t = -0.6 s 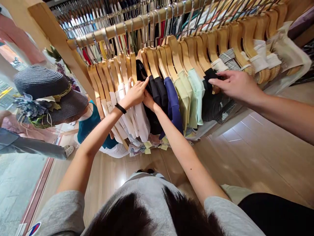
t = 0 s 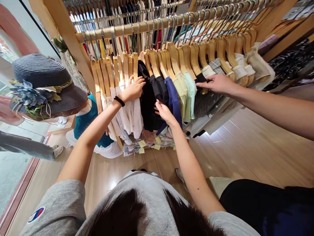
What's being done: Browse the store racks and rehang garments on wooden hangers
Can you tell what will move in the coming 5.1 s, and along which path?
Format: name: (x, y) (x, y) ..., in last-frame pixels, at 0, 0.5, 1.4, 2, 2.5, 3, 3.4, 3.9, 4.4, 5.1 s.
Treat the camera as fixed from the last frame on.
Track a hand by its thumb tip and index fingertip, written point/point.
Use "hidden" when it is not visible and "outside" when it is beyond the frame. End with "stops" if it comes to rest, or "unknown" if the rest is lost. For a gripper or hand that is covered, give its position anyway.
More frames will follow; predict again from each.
grey plaid shirt on wooden hanger: (217, 73) (217, 73) (217, 73) (217, 73) (217, 73) (217, 73) (217, 73) (217, 73) (217, 73) (217, 100)
black short-sleeved top on wooden hanger: (149, 102) (146, 92) stops
left hand: (141, 87)/(147, 84) (142, 90)/(146, 77) (132, 93)/(132, 85) (142, 96)/(141, 83) (151, 98)/(157, 88) (190, 92)/(191, 77) (182, 94)/(185, 77) (176, 96)/(183, 75) (179, 96)/(186, 75) (182, 95)/(184, 77)

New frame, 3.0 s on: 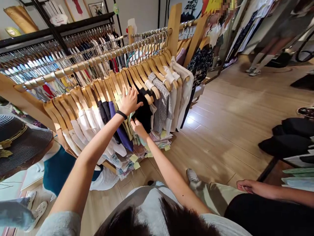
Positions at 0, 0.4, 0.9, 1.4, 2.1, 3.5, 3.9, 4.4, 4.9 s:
grey plaid shirt on wooden hanger: (161, 102) (161, 102) (161, 102) (161, 102) (155, 104) (155, 109) (158, 108) (159, 106) (160, 102)
left hand: (141, 103)/(137, 91) (137, 106)/(134, 92) (134, 108)/(133, 90) (137, 108)/(134, 90) (137, 106)/(133, 92) (139, 105)/(135, 93) (149, 98)/(151, 90) (152, 101)/(151, 93) (152, 101)/(151, 92)

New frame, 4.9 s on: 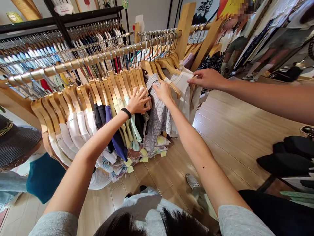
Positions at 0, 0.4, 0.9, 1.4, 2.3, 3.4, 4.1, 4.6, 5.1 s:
grey plaid shirt on wooden hanger: (158, 113) (156, 112) (154, 129) (161, 154) (174, 214) (118, 189) (123, 189) (123, 188) (121, 185)
left hand: (151, 108)/(151, 98) (152, 108)/(152, 98) (151, 108)/(151, 99) (151, 109)/(152, 99) (141, 170)/(141, 175) (101, 187)/(101, 197) (101, 186)/(103, 192) (104, 183)/(104, 194) (99, 180)/(93, 192)
right hand: (152, 81)/(155, 85) (155, 92)/(156, 94) (157, 122)/(159, 125) (167, 149)/(171, 152) outside/(196, 224) (134, 93)/(141, 75) (139, 90)/(150, 75) (139, 89)/(144, 79) (136, 89)/(138, 78)

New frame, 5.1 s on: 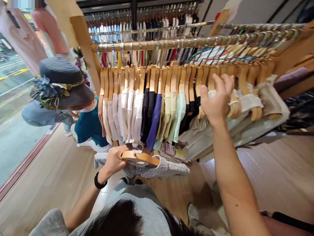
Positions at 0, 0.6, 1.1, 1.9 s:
grey plaid shirt on wooden hanger: (142, 167) (126, 156) (103, 158) (31, 158)
left hand: (127, 152)/(122, 157) (114, 140)/(111, 142) (64, 155)/(65, 154) (13, 151)/(14, 154)
right hand: (200, 88)/(209, 77) (137, 148)/(139, 141) (113, 154)/(122, 145) (33, 157)/(44, 150)

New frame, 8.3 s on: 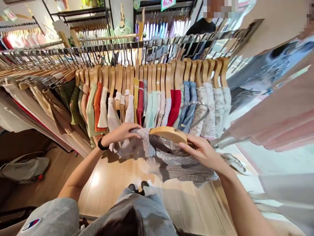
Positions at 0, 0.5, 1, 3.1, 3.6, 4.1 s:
grey plaid shirt on wooden hanger: (172, 156) (225, 183) (217, 170) hidden (194, 174) (194, 171)
left hand: (141, 136)/(142, 132) (148, 95)/(151, 93) (141, 93)/(144, 87) (138, 91)/(142, 85) (140, 93)/(151, 89) (155, 89)/(149, 92)
right hand: (177, 142)/(179, 146) (251, 174)/(243, 174) (248, 161)/(244, 162) unknown

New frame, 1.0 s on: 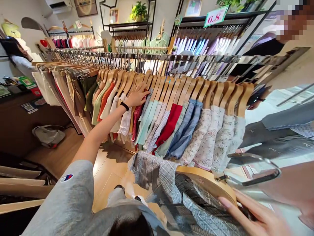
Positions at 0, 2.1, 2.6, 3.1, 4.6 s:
grey plaid shirt on wooden hanger: (184, 193) hidden (160, 186) (158, 183) (133, 151)
left hand: (145, 99)/(151, 94) (144, 97)/(149, 93) (146, 99)/(158, 98) (160, 99)/(154, 100) (149, 102)/(157, 96)

